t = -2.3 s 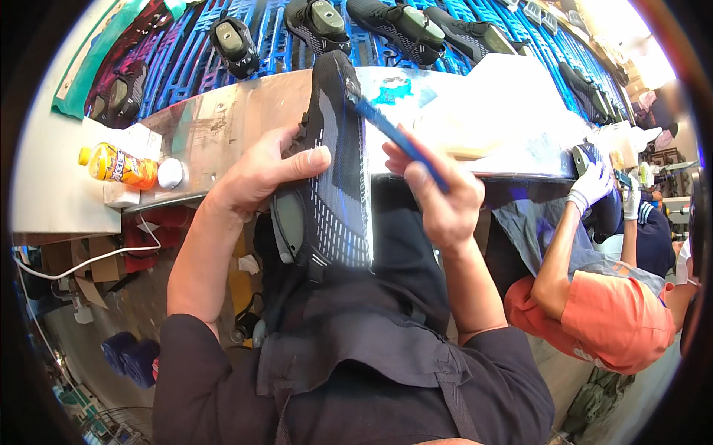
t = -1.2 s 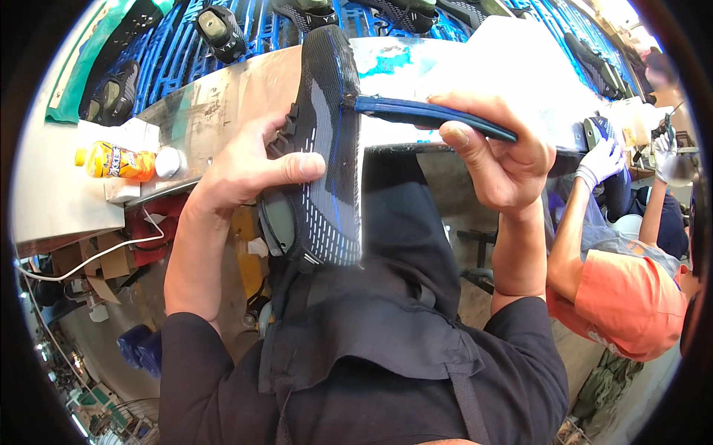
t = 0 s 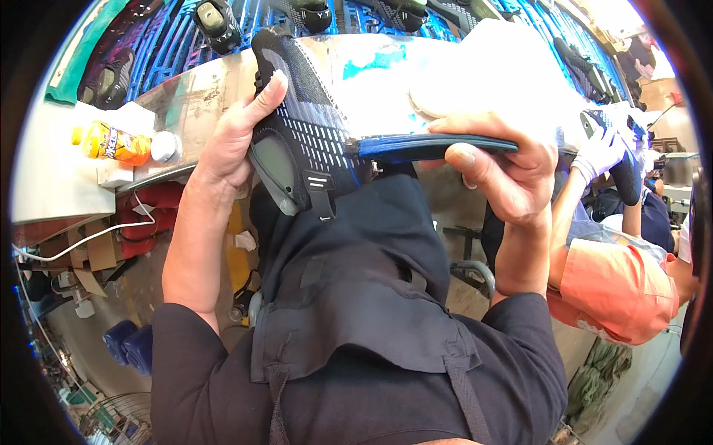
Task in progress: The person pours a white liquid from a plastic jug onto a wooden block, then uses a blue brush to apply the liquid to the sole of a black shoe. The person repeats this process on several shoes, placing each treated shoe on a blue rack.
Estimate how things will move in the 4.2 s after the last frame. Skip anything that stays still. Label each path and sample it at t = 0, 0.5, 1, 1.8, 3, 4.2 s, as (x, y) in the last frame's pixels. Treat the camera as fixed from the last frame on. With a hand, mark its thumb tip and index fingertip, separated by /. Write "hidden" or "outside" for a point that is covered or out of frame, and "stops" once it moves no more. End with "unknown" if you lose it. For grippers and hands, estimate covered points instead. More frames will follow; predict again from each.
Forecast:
blue brush: (429, 146) (429, 97) (391, 52) (514, 62) (429, 27) (356, 87)
black knit shoe on a last: (306, 131) (291, 107) (267, 108) (279, 107) (277, 105) (159, 50)
left hand: (278, 79)/(304, 80) (239, 58)/(300, 58) (245, 92)/(319, 96) (265, 90)/(330, 92) (284, 84)/(365, 99) (160, 29)/(153, 45)
right hand: (444, 156)/(437, 128) (448, 131)/(436, 82) (443, 97)/(427, 48) (572, 67)/(564, 33) (498, 61)/(499, 16) (367, 97)/(370, 80)

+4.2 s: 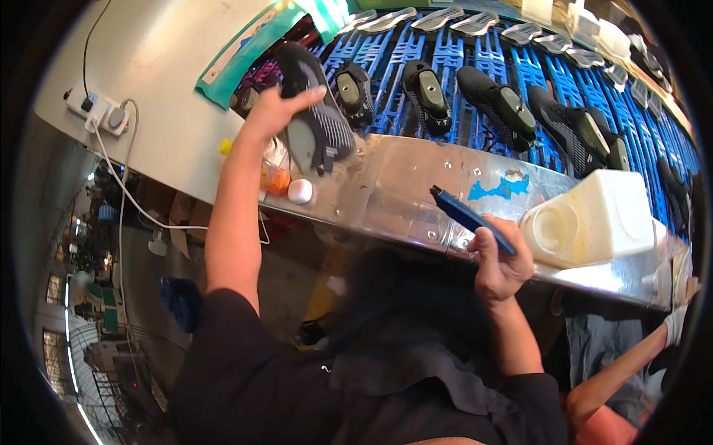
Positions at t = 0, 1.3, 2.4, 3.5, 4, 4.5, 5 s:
blue brush: (472, 220) (466, 229) (469, 232) (477, 235) (565, 239) (577, 243) (576, 240)
black knit shoe on a last: (353, 95) (353, 95) (353, 95) (365, 87) (499, 208) (438, 264) (431, 267)
left hand: (319, 93)/(309, 99) (334, 88)/(324, 86) (311, 77)/(297, 77) (365, 75)/(331, 52) (463, 202)/(433, 131) (455, 289)/(438, 208) (454, 309)/(425, 256)
right hand: (478, 232)/(484, 217) (464, 240)/(475, 228) (469, 242)/(477, 232) (472, 246)/(489, 231) (570, 253)/(578, 232) (578, 239)/(584, 228) (579, 233)/(580, 223)

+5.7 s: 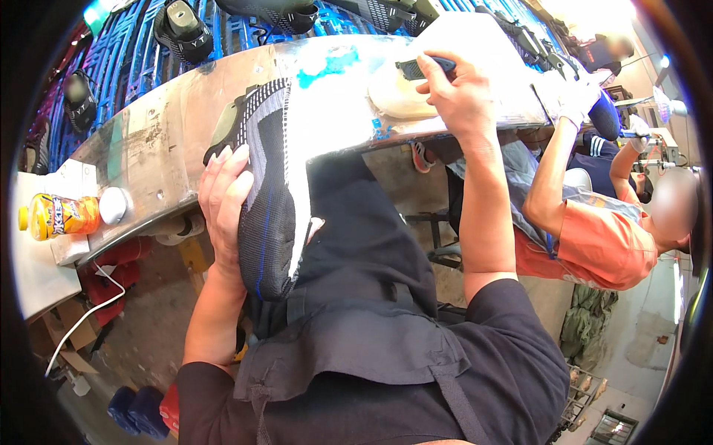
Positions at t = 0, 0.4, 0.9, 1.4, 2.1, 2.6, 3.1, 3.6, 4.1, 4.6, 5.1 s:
blue brush: (423, 68) (422, 65) (423, 66) (428, 71) (433, 87) (344, 125) (381, 131) (367, 97) (378, 135) (399, 185) (441, 216)
black knit shoe on a last: (265, 187) (268, 189) (267, 189) (275, 190) (282, 182) (295, 183) (291, 188) (280, 184) (281, 186) (296, 183) (329, 187)
left hand: (314, 213)/(248, 172) (304, 208)/(241, 173) (314, 215)/(247, 171) (320, 216)/(256, 172) (321, 216)/(279, 185) (332, 213)/(295, 192) (326, 220)/(281, 200) (314, 226)/(277, 226) (301, 236)/(287, 218) (302, 224)/(302, 218) (339, 216)/(334, 199)
right hand: (417, 60)/(420, 55) (417, 57)/(418, 51) (426, 57)/(420, 49) (433, 69)/(422, 62) (445, 78)/(440, 73) (369, 135)/(348, 117) (397, 138)/(388, 116) (379, 94)/(378, 77) (381, 136)/(381, 117) (409, 178)/(401, 164) (449, 215)/(447, 196)

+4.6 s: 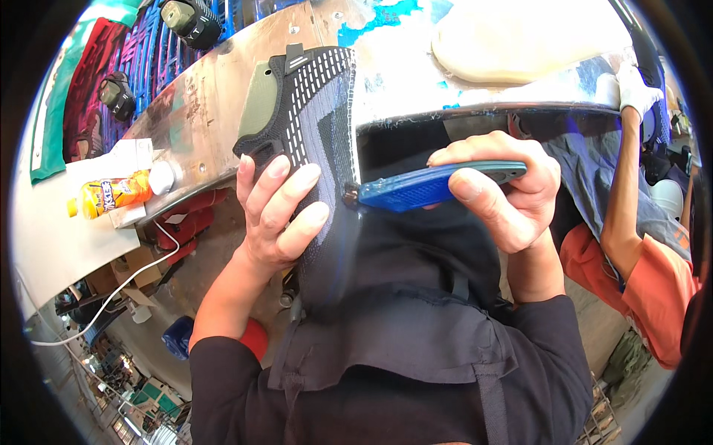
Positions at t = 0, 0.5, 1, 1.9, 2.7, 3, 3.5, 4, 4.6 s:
blue brush: (432, 186) (481, 242) (514, 291) outside (406, 50) (550, 52) (507, 38) (446, 13) (502, 171)
black knit shoe on a last: (312, 169) (341, 177) (354, 178) outside outside (254, 6) (322, 108) (351, 118) (342, 125)
left hand: (328, 210)/(319, 209) (368, 207)/(349, 194) (391, 191)/(344, 143) (369, 71)/outside (298, 59)/outside (264, 56)/(252, 11) (298, 105)/(323, 79) (333, 124)/(344, 88) (319, 152)/(334, 84)
right hand: (448, 178)/(439, 155) (493, 243)/(496, 215) (535, 304)/(544, 263) unknown

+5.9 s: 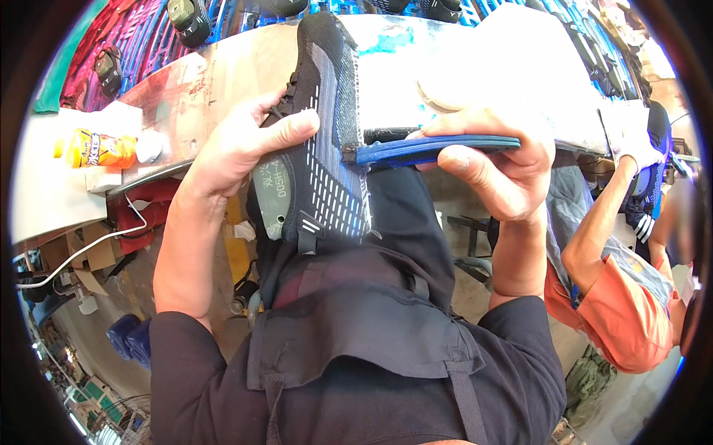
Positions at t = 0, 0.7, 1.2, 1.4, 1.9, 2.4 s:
blue brush: (432, 149) (482, 130) (501, 39) (478, 21) (481, 42) (341, 264)
black knit shoe on a last: (321, 136) (309, 122) (288, 93) (266, 101) (277, 115) (290, 143)
left hand: (314, 120)/(320, 104) (262, 63)/(307, 60) (236, 67)/(300, 67) (259, 89)/(331, 88) (278, 75)/(397, 99) (226, 112)/(308, 111)
right hand: (441, 155)/(437, 121) (502, 147)/(489, 95) (534, 91)/(518, 22) (523, 80)/(498, 10) (525, 74)/(501, 30) (400, 239)/(387, 206)

